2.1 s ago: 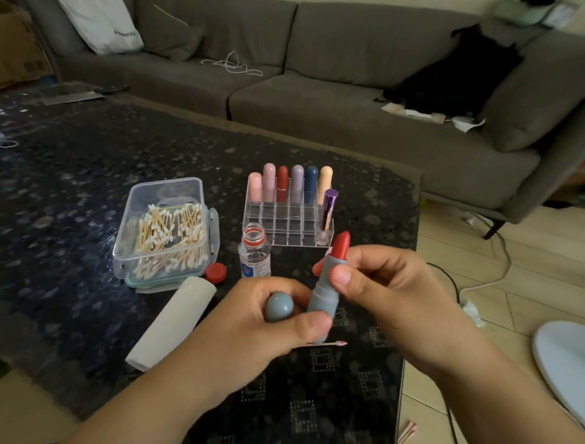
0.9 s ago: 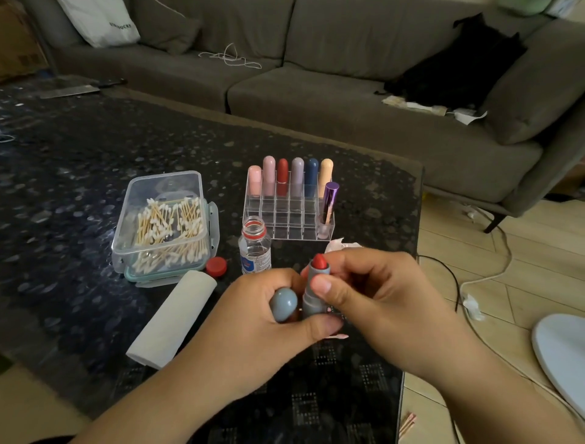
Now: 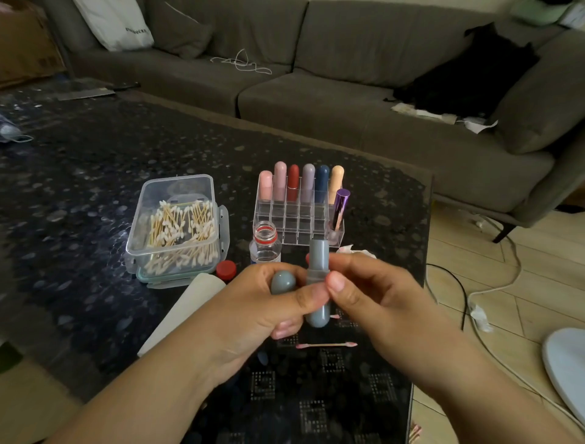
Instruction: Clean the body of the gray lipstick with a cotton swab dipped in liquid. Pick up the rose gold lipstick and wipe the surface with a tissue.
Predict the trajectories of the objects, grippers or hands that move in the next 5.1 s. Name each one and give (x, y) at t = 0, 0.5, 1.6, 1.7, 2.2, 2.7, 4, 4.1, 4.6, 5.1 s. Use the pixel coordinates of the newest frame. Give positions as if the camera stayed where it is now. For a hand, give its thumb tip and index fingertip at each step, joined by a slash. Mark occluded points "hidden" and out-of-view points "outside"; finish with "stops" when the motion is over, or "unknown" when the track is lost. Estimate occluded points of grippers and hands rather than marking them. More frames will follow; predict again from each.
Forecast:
gray lipstick tube: (318, 282) (330, 273) (312, 260) (319, 218) (260, 181) (259, 199) (264, 204) stops
gray lipstick cap: (282, 283) (270, 253) (312, 229) (324, 192) (266, 162) (261, 181) (264, 186) stops
rose gold lipstick: (335, 229) (335, 229) (335, 229) (335, 229) (335, 229) (335, 229) (305, 293) (309, 293) (305, 282) (289, 269)
purple metallic lipstick cap: (341, 203) (341, 203) (341, 203) (341, 203) (341, 203) (341, 203) (334, 273) (338, 273) (336, 265) (325, 284)
left hand: (346, 304)/(337, 311) (260, 232)/(289, 233) (277, 218)/(284, 191) (262, 191)/(266, 176) (239, 182)/(239, 170) (240, 186)/(242, 174) (319, 296)/(321, 297) (316, 298)/(319, 299) (306, 285)/(300, 303) (283, 285)/(293, 297)
right hand: (328, 279)/(300, 267) (337, 282)/(312, 268) (294, 263)/(296, 241) (303, 230)/(308, 211) (263, 179)/(271, 173) (261, 195)/(275, 181) (340, 262)/(337, 256) (336, 267)/(334, 265) (349, 241)/(344, 255) (326, 286)/(335, 283)

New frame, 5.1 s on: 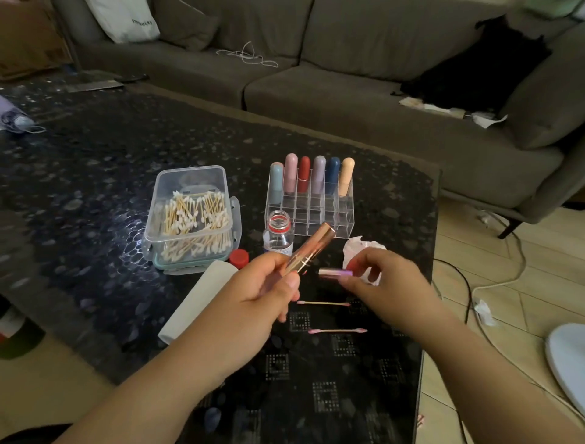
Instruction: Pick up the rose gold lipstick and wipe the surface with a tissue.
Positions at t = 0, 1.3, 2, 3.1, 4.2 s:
rose gold lipstick: (302, 258) (326, 260) (321, 257) (341, 255) (345, 248)
purple metallic lipstick cap: (335, 274) (345, 288) (345, 288) hidden hidden
stained white tissue: (362, 253) (362, 253) (362, 253) (363, 287) (357, 260)
left hand: (300, 271)/(310, 282) (329, 286)/(329, 288) (326, 280)/(335, 275) (347, 276)/(352, 269) (358, 276)/(360, 270)
right hand: (338, 274)/(346, 272) (342, 235)/(326, 243) (369, 219)/(357, 211) (352, 261)/(348, 258) (360, 240)/(339, 240)

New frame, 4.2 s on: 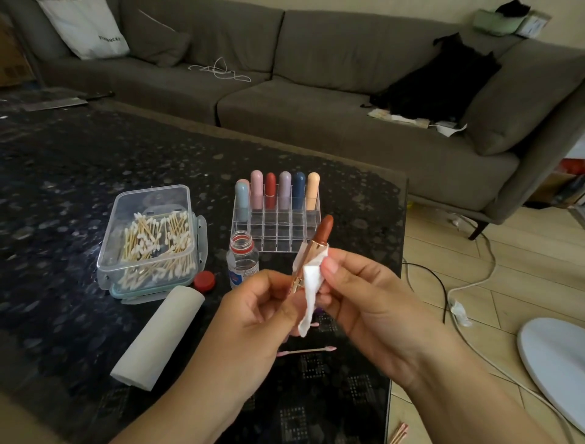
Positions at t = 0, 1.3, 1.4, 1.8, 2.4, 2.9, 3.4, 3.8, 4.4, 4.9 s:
rose gold lipstick: (307, 265) (314, 284) (316, 281) (317, 276) (316, 267) (316, 264) (317, 262) (320, 261) (312, 272) (259, 276)
stained white tissue: (312, 282) (322, 275) (322, 274) (324, 276) (322, 277) (320, 279) (317, 281) (319, 282) (320, 291) (340, 293)
left hand: (310, 299)/(317, 291) (303, 289)/(322, 307) (312, 292)/(316, 303) (306, 285)/(318, 304) (317, 290)/(304, 285) (309, 298)/(304, 285) (326, 300)/(303, 294) (312, 294)/(303, 290) (312, 299)/(300, 290) (268, 305)/(270, 298)
right hand: (314, 261)/(295, 261) (328, 248)/(296, 273) (332, 248)/(299, 266) (332, 242)/(297, 267) (335, 246)/(299, 262) (334, 250)/(297, 260) (319, 247)/(295, 266) (325, 248)/(297, 259) (320, 264)/(301, 287) (336, 268)/(337, 276)

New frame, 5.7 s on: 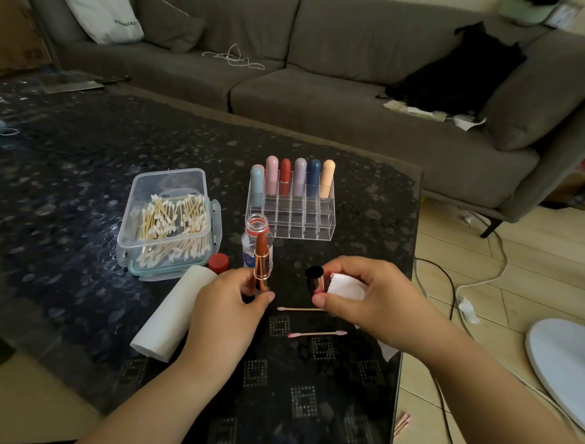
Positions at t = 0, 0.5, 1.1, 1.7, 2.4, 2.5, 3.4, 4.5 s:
purple metallic lipstick cap: (315, 280) (311, 299) (268, 292) (288, 305) (290, 304) (290, 307) (293, 307) (246, 306)
stained white tissue: (349, 290) (348, 307) (355, 321) (338, 333) (347, 342) (345, 344) (345, 337) (334, 277)
left hand: (274, 291)/(274, 286) (295, 318)/(298, 292) (277, 299)/(297, 284) (298, 307)/(315, 303) (307, 311)/(322, 311) (305, 316)/(319, 311) (297, 306)/(303, 305) (256, 314)/(262, 299)
right hand: (308, 299)/(308, 288) (303, 319)/(298, 303) (334, 282)/(333, 285) (302, 304)/(316, 298) (310, 308)/(305, 311) (304, 313)/(302, 323) (314, 310)/(307, 308) (327, 264)/(324, 268)

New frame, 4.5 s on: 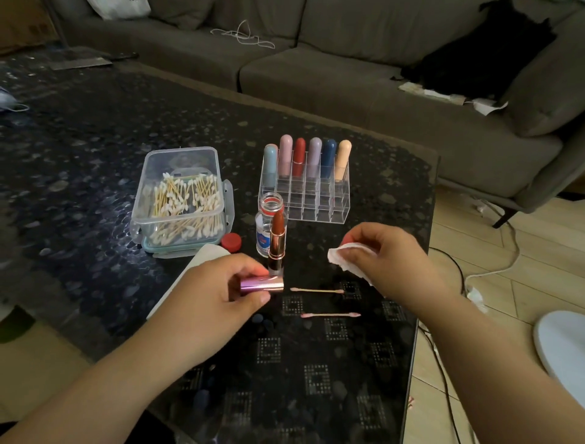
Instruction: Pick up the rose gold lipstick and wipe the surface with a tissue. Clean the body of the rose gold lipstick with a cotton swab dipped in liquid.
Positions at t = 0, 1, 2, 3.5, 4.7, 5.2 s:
purple metallic lipstick cap: (261, 285) (255, 297) stops
small clear bottle: (268, 226) (268, 226) hidden (267, 209) (268, 212) (262, 209)
wooden cotton swab: hidden hidden hidden (311, 182) (340, 175) (356, 217)
left hand: (271, 293)/(278, 278) (229, 239)/(230, 210) (113, 190)/(118, 181) (278, 211)/(278, 182) (278, 209)/(268, 182) (255, 235)/(261, 202)
right hand: (342, 246)/(339, 250) (328, 162)/(318, 141) (179, 184)/(188, 178) (311, 182)/(302, 182) (348, 178)/(340, 177) (359, 221)/(355, 220)

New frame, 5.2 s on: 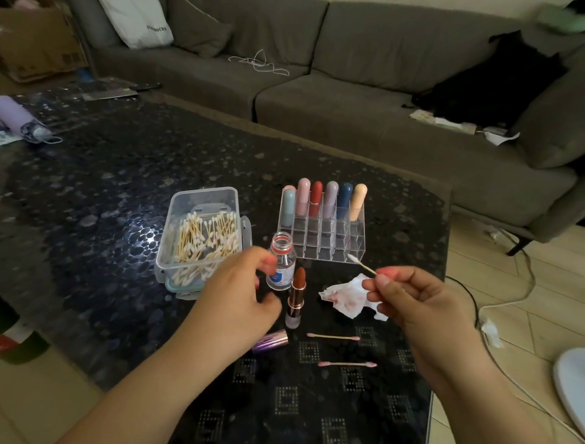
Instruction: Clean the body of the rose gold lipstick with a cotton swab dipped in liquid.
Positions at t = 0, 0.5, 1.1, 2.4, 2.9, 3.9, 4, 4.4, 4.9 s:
rose gold lipstick: (295, 299) (295, 301) (321, 267) (341, 275) (344, 274) (348, 272) (347, 273) (350, 273) (354, 276)
wooden cotton swab: (375, 273) (384, 270) (387, 267) (399, 259) (409, 258) (413, 257) (414, 256) (416, 255) (419, 256)
left hand: (276, 285)/(283, 255) (310, 308)/(301, 286) (327, 286)/(335, 283) (340, 295)/(354, 283) (355, 303)/(347, 292) (358, 309)/(358, 289) (356, 313)/(350, 296) (349, 297)/(366, 298) (356, 311)/(353, 303)
right hand: (377, 277)/(373, 276) (392, 280)/(380, 268) (392, 272)/(377, 274) (397, 261)/(388, 265) (408, 259)/(399, 263) (409, 257)/(403, 261) (410, 257)/(404, 261) (415, 255)/(404, 259) (415, 257)/(405, 261)

